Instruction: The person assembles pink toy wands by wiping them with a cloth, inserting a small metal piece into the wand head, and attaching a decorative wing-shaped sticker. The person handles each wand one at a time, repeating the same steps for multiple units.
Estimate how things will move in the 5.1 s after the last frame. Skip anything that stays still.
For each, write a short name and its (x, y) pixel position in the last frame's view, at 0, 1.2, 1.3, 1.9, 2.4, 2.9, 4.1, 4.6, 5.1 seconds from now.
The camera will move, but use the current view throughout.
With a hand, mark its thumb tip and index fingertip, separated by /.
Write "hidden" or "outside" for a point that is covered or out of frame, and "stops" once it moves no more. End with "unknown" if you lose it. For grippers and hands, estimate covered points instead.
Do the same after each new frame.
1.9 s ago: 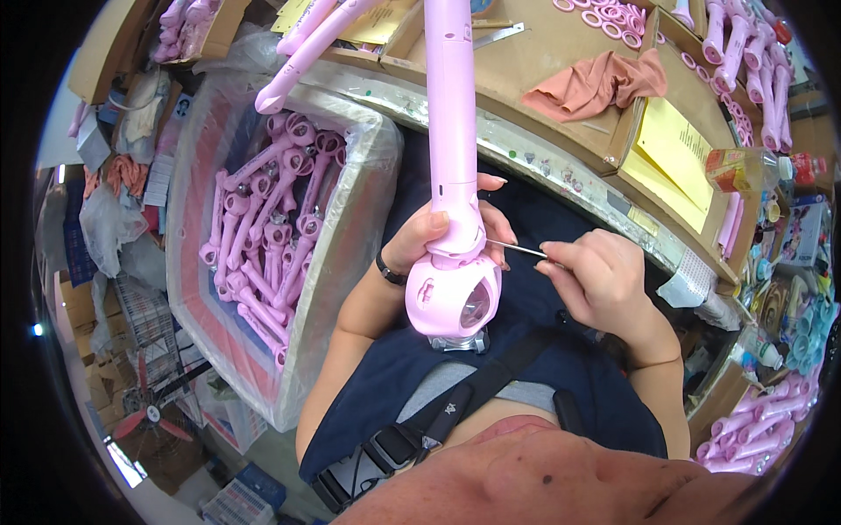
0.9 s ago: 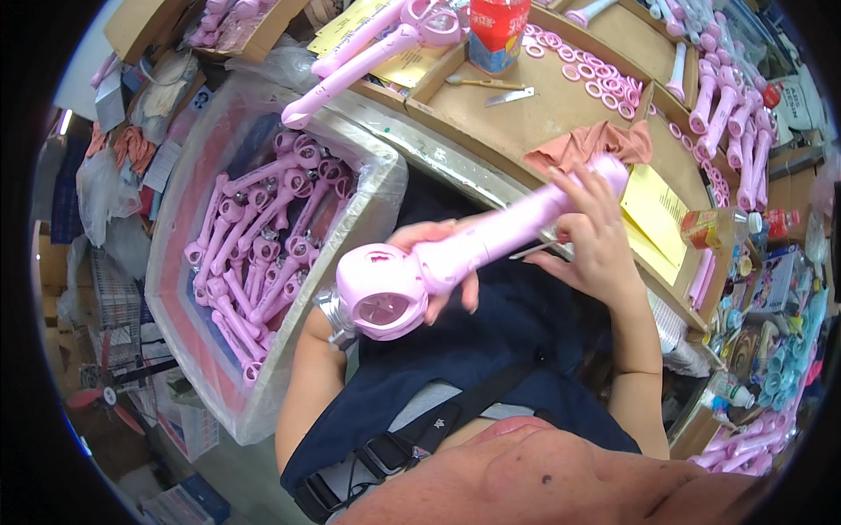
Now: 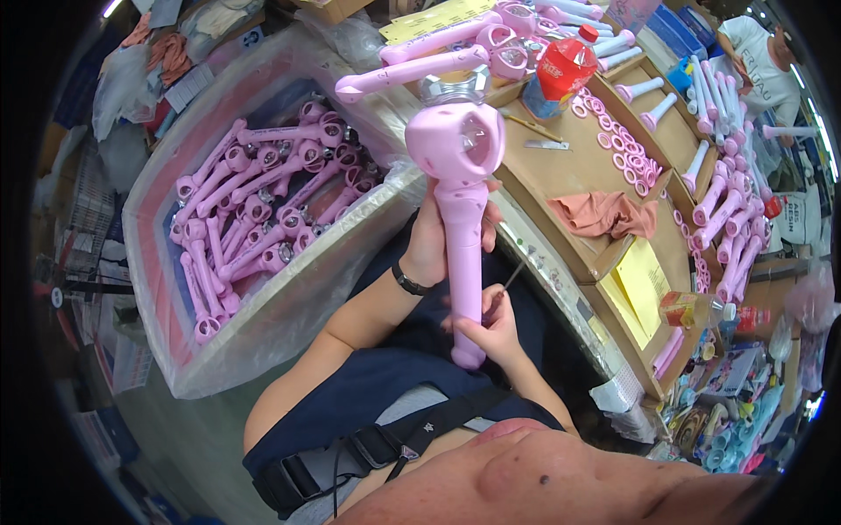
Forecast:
pink toy wand with silver crown: (463, 223) (467, 217) (464, 224) (468, 230) (448, 220) (451, 213) (420, 212) (438, 227) (442, 219)
small screwdriver: (507, 283) (535, 241) (505, 264) (499, 291) (494, 247) (513, 255) (526, 257) (539, 247) (481, 280)
left hand: (424, 176)/(492, 190) (476, 219)/(481, 194) (442, 188)/(486, 189) (482, 238)/(498, 227) (394, 179)/(462, 156) (473, 235)/(444, 150) (391, 180)/(429, 159) (449, 242)/(459, 213) (428, 192)/(457, 174)
right hand: (459, 325)/(482, 304) (476, 258)/(503, 253) (441, 297)/(473, 286) (445, 308)/(475, 303) (494, 276)/(498, 271) (517, 267)/(518, 263) (526, 269)/(535, 263) (533, 265)/(524, 268) (422, 314)/(456, 294)

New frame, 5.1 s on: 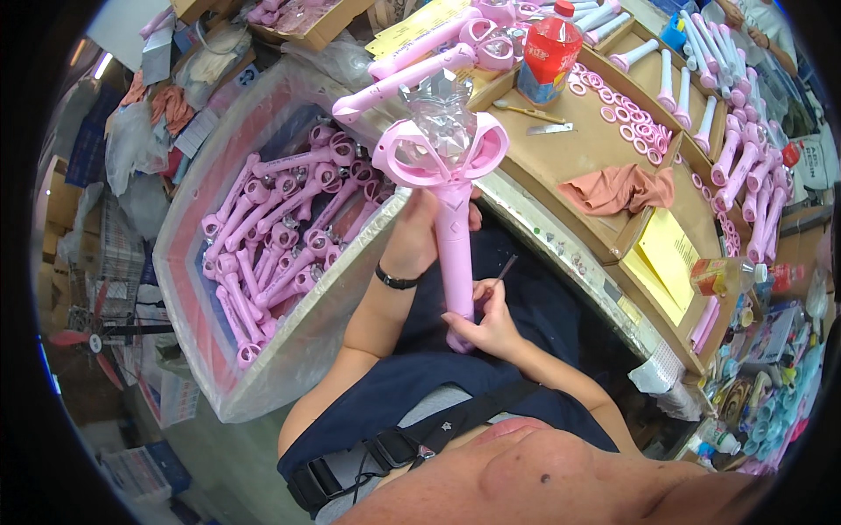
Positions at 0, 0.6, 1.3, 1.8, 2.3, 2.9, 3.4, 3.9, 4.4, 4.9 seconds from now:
pink toy wand with silver crown: (452, 220) (465, 218) (476, 227) (475, 225) (477, 225) (475, 231) (475, 230) (467, 235) (410, 222) (346, 234)
small screwdriver: (502, 274) (519, 283) (517, 276) (504, 282) (509, 283) (503, 290) (496, 296) (535, 215) (568, 130) (543, 162)
left hand: (429, 197)/(458, 174) (467, 203)/(468, 165) (408, 166)/(417, 132) (440, 165)/(412, 138) (450, 175)/(410, 138) (448, 177)/(415, 142) (454, 178)/(420, 144) (388, 192)/(466, 166) (357, 201)/(418, 175) (289, 222)/(345, 188)
right hand: (448, 316)/(479, 292) (466, 316)/(495, 299) (516, 321)/(513, 297) (492, 302)/(514, 288) (486, 308)/(514, 296) (483, 317)/(511, 305) (480, 319)/(505, 302) (481, 329)/(507, 313) (571, 153)/(576, 169) (463, 64)/(472, 59)

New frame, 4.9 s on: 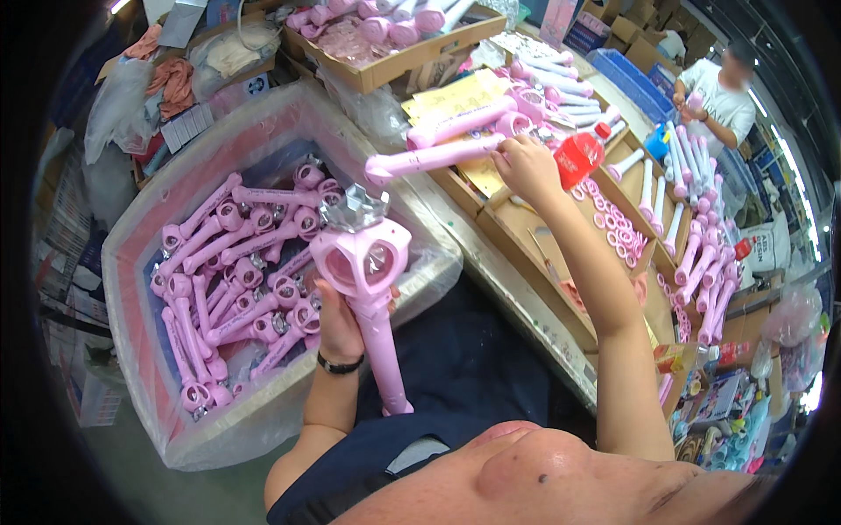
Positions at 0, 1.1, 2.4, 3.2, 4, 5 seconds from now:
pink toy wand with silver crown: (371, 308) (365, 285) (462, 314) (472, 324) (465, 313) (349, 307)
purple and blue decorative wing: hidden hidden (596, 322) (569, 303) (570, 297) (470, 114)
left hand: (308, 283)/(370, 256) (325, 300)/(363, 271) (437, 255)/(496, 274) (448, 275)/(491, 303) (442, 280)/(478, 306) (298, 286)/(341, 266)
right hand: (497, 154)/(505, 152) (447, 116)/(456, 111) (529, 316)/(510, 322) (516, 309)/(505, 318) (505, 293)/(489, 315) (527, 268)/(527, 263)

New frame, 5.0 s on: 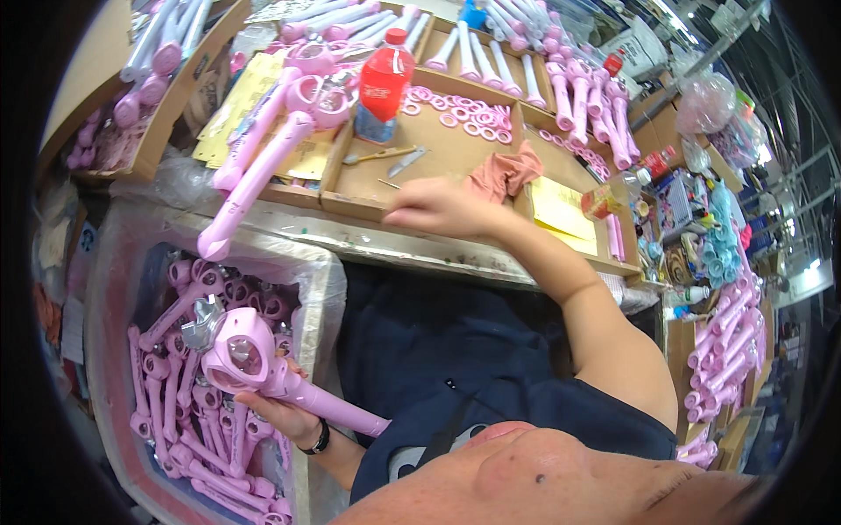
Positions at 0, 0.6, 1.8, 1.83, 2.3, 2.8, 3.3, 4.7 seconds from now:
pink toy wand with silver crown: (282, 381) (308, 368) (327, 339) (323, 332) (358, 317) (386, 313) (379, 316) (373, 323)
small clear printed label: hidden hidden hidden hidden (471, 250) (467, 288) (444, 279) (429, 284)
left hand: (233, 402)/(249, 351) (226, 385)/(259, 315) (243, 358)/(264, 293) (245, 358)/(265, 291) (314, 347)/(310, 292) (349, 358)/(323, 304) unknown
right hand: (400, 223)/(398, 217) (543, 203)/(551, 180) (590, 207)/(598, 183) (580, 219)/(588, 189) (473, 297)/(484, 246) (482, 270)/(476, 267) (460, 269)/(460, 270) (453, 273)/(475, 238)

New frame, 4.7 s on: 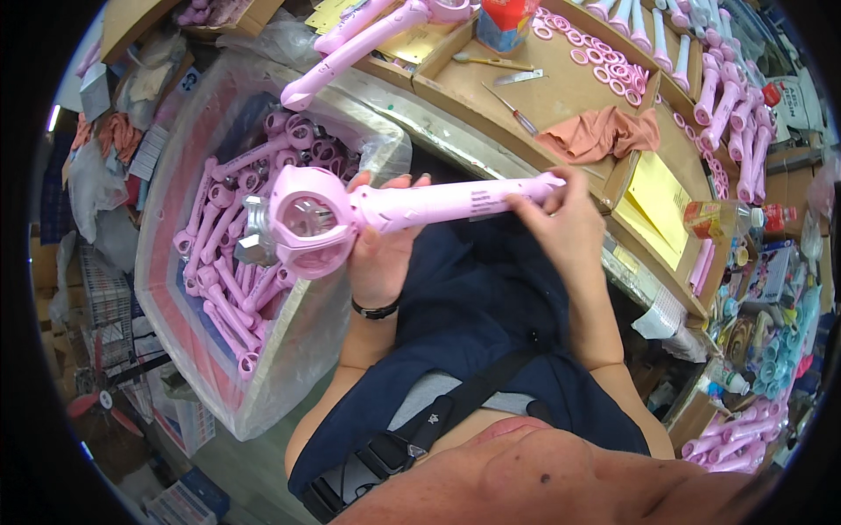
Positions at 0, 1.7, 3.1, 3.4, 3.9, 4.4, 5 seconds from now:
pink toy wand with silver crown: (405, 207) (453, 137) (754, 104) (755, 112) hidden hidden hidden
left hand: (366, 234)/(363, 170) (494, 197)/(476, 178) (459, 237)/(465, 227) (462, 240)/(465, 234) (349, 235)/(360, 220) (329, 299)/(319, 295) (304, 310)/(308, 306)
right hand: (515, 200)/(556, 178) (465, 261)/(473, 235) (742, 104)/(744, 115) (746, 126)/(755, 142) (766, 107)/(775, 119) (746, 173)/(749, 165) (603, 157)/(600, 140)

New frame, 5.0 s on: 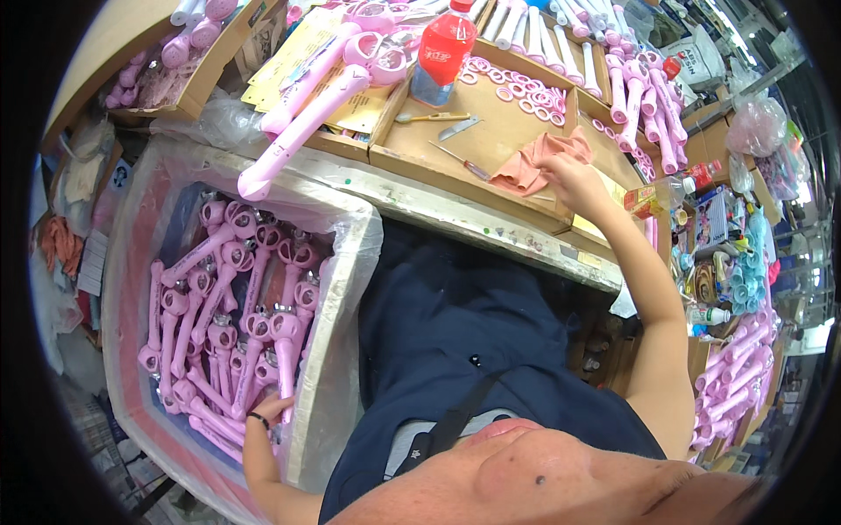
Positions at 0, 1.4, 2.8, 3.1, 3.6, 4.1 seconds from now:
pink toy wand with silver crown: (285, 361) (519, 218) (505, 188) (386, 228) (424, 242) (458, 226)
salmon wiping cloth: (540, 161) (493, 190) (482, 300) (472, 303) (496, 354) (508, 352)
left hand: (295, 401)/(296, 397) (517, 312)/(492, 263) (447, 282)/(428, 250) (409, 217)/(404, 202) (427, 211)/(425, 216) (502, 275)/(469, 227)
right hand: (548, 182)/(543, 168) (528, 151)/(504, 155) (474, 302)/(469, 266) (461, 317)/(456, 278) (518, 319)/(491, 342) (526, 319)/(478, 336)

